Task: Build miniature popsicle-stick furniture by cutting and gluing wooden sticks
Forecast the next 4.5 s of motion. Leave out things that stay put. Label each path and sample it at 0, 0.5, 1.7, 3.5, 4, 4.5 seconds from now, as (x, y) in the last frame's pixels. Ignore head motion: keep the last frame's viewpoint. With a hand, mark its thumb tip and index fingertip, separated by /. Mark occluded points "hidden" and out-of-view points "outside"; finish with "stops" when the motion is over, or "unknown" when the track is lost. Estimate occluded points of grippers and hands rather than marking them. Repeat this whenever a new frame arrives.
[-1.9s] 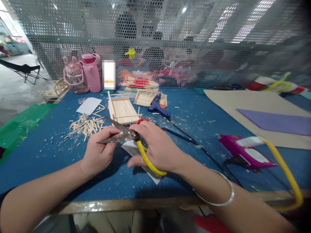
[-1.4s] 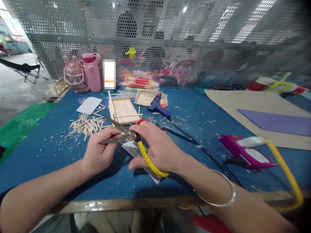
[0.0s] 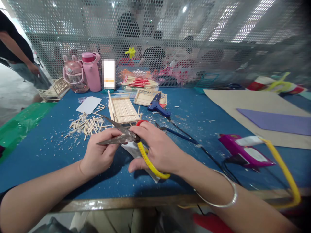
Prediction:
scissors with red and yellow handles: (136, 138) (136, 138) (178, 133) stops
thin wooden stick: (121, 142) (122, 141) hidden (143, 146) (139, 141) (148, 134)
left hand: (119, 137)/(125, 139) (121, 135)/(127, 142) (131, 148)/(145, 132) (121, 156)/(126, 160) unknown
right hand: (126, 176)/(128, 135) (129, 176)/(127, 135) (138, 150)/(135, 154) (135, 147)/(139, 154) (135, 144)/(137, 148) (136, 146)/(140, 146)

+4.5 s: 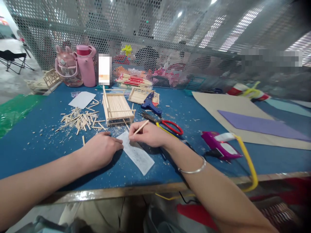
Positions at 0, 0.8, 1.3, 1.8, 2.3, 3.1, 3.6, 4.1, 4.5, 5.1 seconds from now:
thin wooden stick: (140, 128) (126, 126) (119, 115) (119, 114) (122, 114) (121, 114) (119, 114) (151, 111) (120, 141) (120, 123)
left hand: (113, 147)/(122, 151) (118, 129)/(117, 133) (110, 119)/(110, 115) (111, 116)/(109, 119) (110, 116)/(109, 119) (110, 117)/(109, 117) (110, 116)/(110, 119) (108, 115)/(100, 119) (129, 135)/(122, 129) (120, 123)/(124, 129)
right hand: (129, 140)/(133, 139) (135, 122)/(133, 123) (128, 117)/(124, 116) (128, 116)/(126, 117) (133, 115)/(130, 114) (131, 114)/(130, 116) (127, 118)/(124, 117) (137, 116)/(134, 124) (123, 138)/(112, 126) (171, 129)/(161, 119)

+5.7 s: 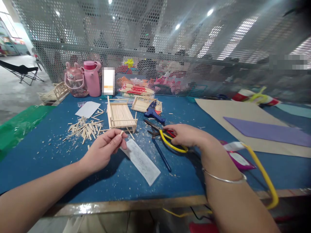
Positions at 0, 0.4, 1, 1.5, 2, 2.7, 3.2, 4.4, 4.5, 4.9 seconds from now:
scissors with red and yellow handles: (163, 133) (154, 123) (132, 137) (133, 138) (133, 139) stops
thin wooden stick: (121, 133) (121, 134) (119, 139) (120, 140) (120, 139) (120, 143) (119, 143) (120, 140) (121, 140) (121, 144)
left hand: (125, 134)/(127, 139) (123, 134)/(127, 139) (121, 136)/(123, 144) (121, 138)/(124, 143) (121, 139)/(125, 146) (121, 138)/(123, 148) (119, 138)/(122, 149) (118, 141)/(123, 149) (118, 142)/(123, 150) (121, 142)/(124, 152)
right hand: (174, 141)/(163, 129) (159, 142)/(145, 123) (124, 166)/(126, 133) (123, 167)/(125, 133) (123, 169)/(125, 132) (125, 169)/(125, 135) (124, 166)/(127, 135) (126, 177)/(126, 133) (126, 175)/(127, 134) (124, 170)/(129, 138)

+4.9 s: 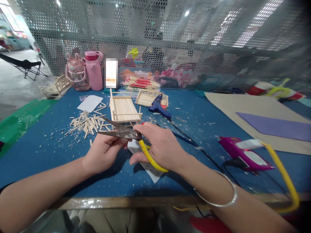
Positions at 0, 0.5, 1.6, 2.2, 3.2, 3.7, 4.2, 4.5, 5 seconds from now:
scissors with red and yellow handles: (138, 137) (142, 129) (138, 134) (138, 135) (139, 138) (139, 138) (139, 137) stops
thin wooden stick: (124, 139) (125, 133) (124, 133) (124, 134) (125, 136) (125, 134) (124, 138) (128, 139) (124, 134)
left hand: (124, 137)/(127, 147) (125, 131)/(128, 130) (122, 135)/(126, 135) (124, 137)/(127, 136) (125, 140)/(129, 140) (125, 137)/(127, 140) (126, 135)/(127, 138) (128, 138)/(130, 140) (121, 136)/(127, 139)
right hand: (127, 167)/(132, 133) (132, 160)/(133, 124) (127, 170)/(129, 124) (127, 173)/(129, 124) (128, 171)/(131, 130) (130, 170)/(131, 133) (130, 155)/(132, 134) (130, 154)/(133, 136) (128, 168)/(130, 128)

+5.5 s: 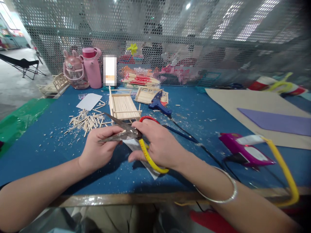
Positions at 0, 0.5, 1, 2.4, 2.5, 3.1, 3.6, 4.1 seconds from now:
scissors with red and yellow handles: (138, 135) (137, 133) (138, 133) (183, 131) stops
thin wooden stick: (124, 131) (121, 135) (122, 135) (136, 140) (132, 131) (126, 115) stops
left hand: (120, 136)/(128, 137) (124, 132)/(128, 133) (122, 131)/(127, 135) (127, 125)/(121, 128) (125, 122)/(119, 125) (113, 121)/(116, 115) (118, 120)/(119, 120) (118, 118)/(117, 122)
right hand: (127, 166)/(129, 129) (126, 154)/(132, 130) (128, 148)/(132, 131) (132, 153)/(123, 139) (133, 146)/(127, 132) (138, 118)/(136, 121) (139, 117)/(136, 120) (140, 117)/(140, 114)

